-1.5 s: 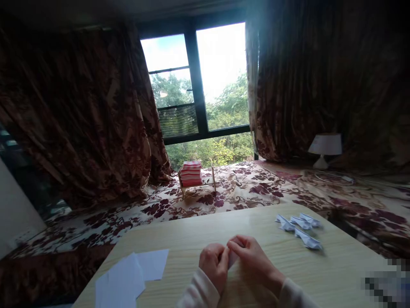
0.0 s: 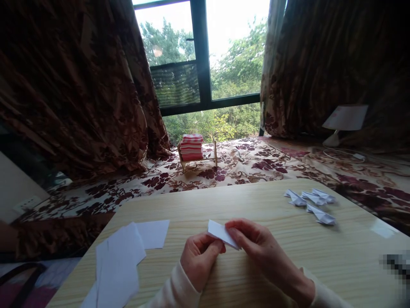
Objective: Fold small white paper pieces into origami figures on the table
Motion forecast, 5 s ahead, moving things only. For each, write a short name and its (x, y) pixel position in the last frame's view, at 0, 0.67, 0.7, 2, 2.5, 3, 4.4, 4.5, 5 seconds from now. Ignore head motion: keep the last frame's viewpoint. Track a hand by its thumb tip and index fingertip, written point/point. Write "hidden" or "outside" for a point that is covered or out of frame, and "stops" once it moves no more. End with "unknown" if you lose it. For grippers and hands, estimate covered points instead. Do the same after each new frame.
small white creased paper sheet: (223, 234) (224, 238) (224, 239) (222, 236) (223, 237) (224, 238) (217, 235) (222, 234) (221, 222)
left hand: (225, 241)/(227, 251) (223, 243)/(225, 254) (223, 243)/(225, 254) (217, 240)/(221, 250) (219, 243)/(221, 254) (221, 243)/(223, 255) (226, 237)/(231, 238) (225, 236)/(230, 243) (208, 225)/(211, 238)
right hand: (229, 229)/(223, 233) (231, 229)/(225, 253) (230, 229)/(225, 253) (231, 229)/(220, 247) (230, 231)/(221, 250) (230, 233)/(222, 250) (227, 237)/(225, 252) (231, 229)/(228, 241) (241, 215)/(239, 213)

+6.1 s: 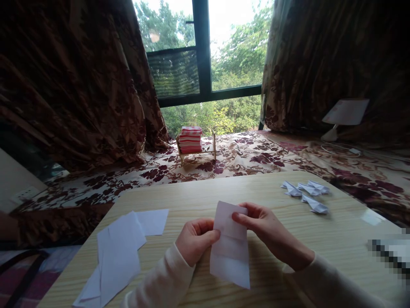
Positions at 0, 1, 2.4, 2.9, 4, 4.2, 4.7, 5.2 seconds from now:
small white creased paper sheet: (231, 244) (232, 260) (227, 264) (227, 265) (224, 271) stops
left hand: (225, 233)/(227, 231) (226, 262)/(227, 250) (225, 264)/(226, 253) (225, 265)/(226, 255) (225, 254)/(230, 248) (221, 253)/(225, 252) (219, 255)/(223, 252) (213, 257)/(220, 256)
right hand: (233, 215)/(234, 216) (238, 241)/(228, 243) (233, 252)/(230, 261) (230, 257)/(236, 269) (232, 262)/(232, 268) (233, 258)/(233, 263) (233, 260)/(232, 265) (235, 259)/(231, 261)

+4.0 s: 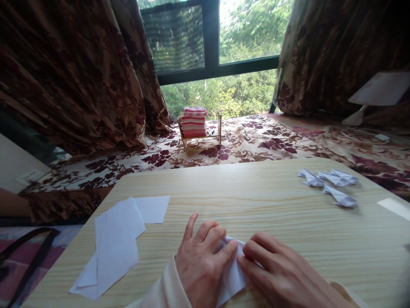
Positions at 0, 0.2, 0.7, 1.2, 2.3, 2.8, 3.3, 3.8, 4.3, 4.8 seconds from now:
small white creased paper sheet: (233, 272) (238, 273) (238, 273) (236, 274) (241, 280) (245, 282) (243, 287) (224, 242) (236, 253) (238, 249)
left hand: (234, 252)/(239, 245) (229, 252)/(234, 249) (226, 254)/(230, 248) (220, 256)/(228, 254) (229, 265)/(231, 251) (230, 267)/(232, 255) (225, 262)/(231, 260) (229, 220)/(226, 236) (235, 224)/(237, 234) (233, 222)/(234, 230)
right hand: (243, 265)/(242, 268) (245, 260)/(243, 263) (244, 262)/(242, 264) (247, 261)/(241, 260) (245, 263)/(236, 251) (265, 230)/(247, 220) (254, 246)/(243, 239) (249, 208)/(245, 225) (241, 223)/(248, 240) (242, 219)/(245, 239)

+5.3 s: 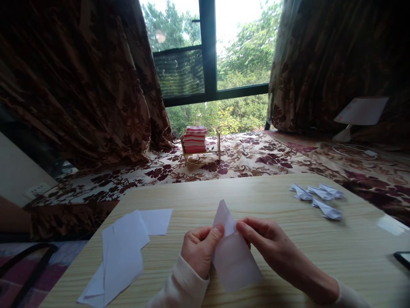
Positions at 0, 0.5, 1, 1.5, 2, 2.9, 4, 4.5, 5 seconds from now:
small white creased paper sheet: (232, 252) (234, 256) (233, 256) (229, 250) (229, 255) (235, 262) (245, 271) (244, 268) (236, 248)
left hand: (225, 226)/(229, 234) (228, 229)/(230, 237) (228, 232)/(227, 234) (225, 227)/(227, 232) (230, 230)/(231, 235) (243, 249)/(240, 248) (251, 250)/(247, 269) (246, 246)/(248, 261) (231, 234)/(230, 250)
right hand: (236, 225)/(240, 244) (234, 228)/(236, 245) (234, 228)/(236, 246) (234, 228)/(234, 238) (232, 230)/(233, 241) (233, 229)/(237, 242) (235, 226)/(240, 239) (239, 220)/(244, 238) (237, 225)/(240, 239)

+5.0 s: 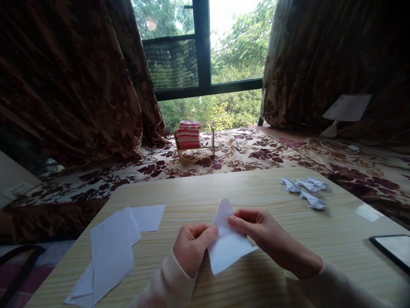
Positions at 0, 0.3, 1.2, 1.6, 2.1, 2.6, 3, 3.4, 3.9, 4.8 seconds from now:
small white creased paper sheet: (226, 240) (231, 246) (224, 248) (225, 247) (226, 249) (227, 248) (226, 246) (227, 249) (229, 248) (233, 251)
left hand: (221, 227)/(221, 243) (219, 236)/(216, 249) (221, 227)/(226, 237) (222, 228)/(227, 235) (230, 245)/(232, 244) (227, 242)/(229, 240) (225, 240)/(228, 238) (222, 229)/(227, 239) (226, 230)/(231, 243) (220, 228)/(223, 241)
right hand: (228, 219)/(230, 232) (229, 217)/(232, 230) (229, 215)/(229, 210) (226, 218)/(227, 228) (227, 219)/(231, 232) (227, 220)/(231, 233) (227, 221)/(231, 233) (226, 221)/(229, 232) (222, 225)/(218, 230) (226, 229)/(221, 232)

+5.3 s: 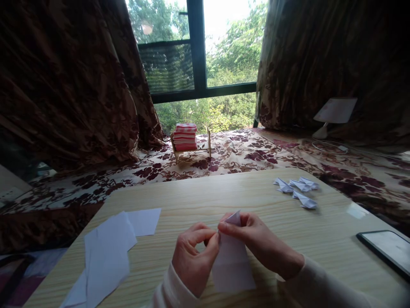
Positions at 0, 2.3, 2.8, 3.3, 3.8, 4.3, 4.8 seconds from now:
small white creased paper sheet: (232, 258) (217, 264) (219, 252) (219, 243) (225, 264) (223, 255) (221, 268)
right hand: (220, 229)/(223, 234) (220, 234)/(203, 234) (217, 232)/(212, 226) (220, 223)/(217, 230) (218, 230)/(224, 242) (221, 219)/(230, 238) (216, 234)/(228, 247)

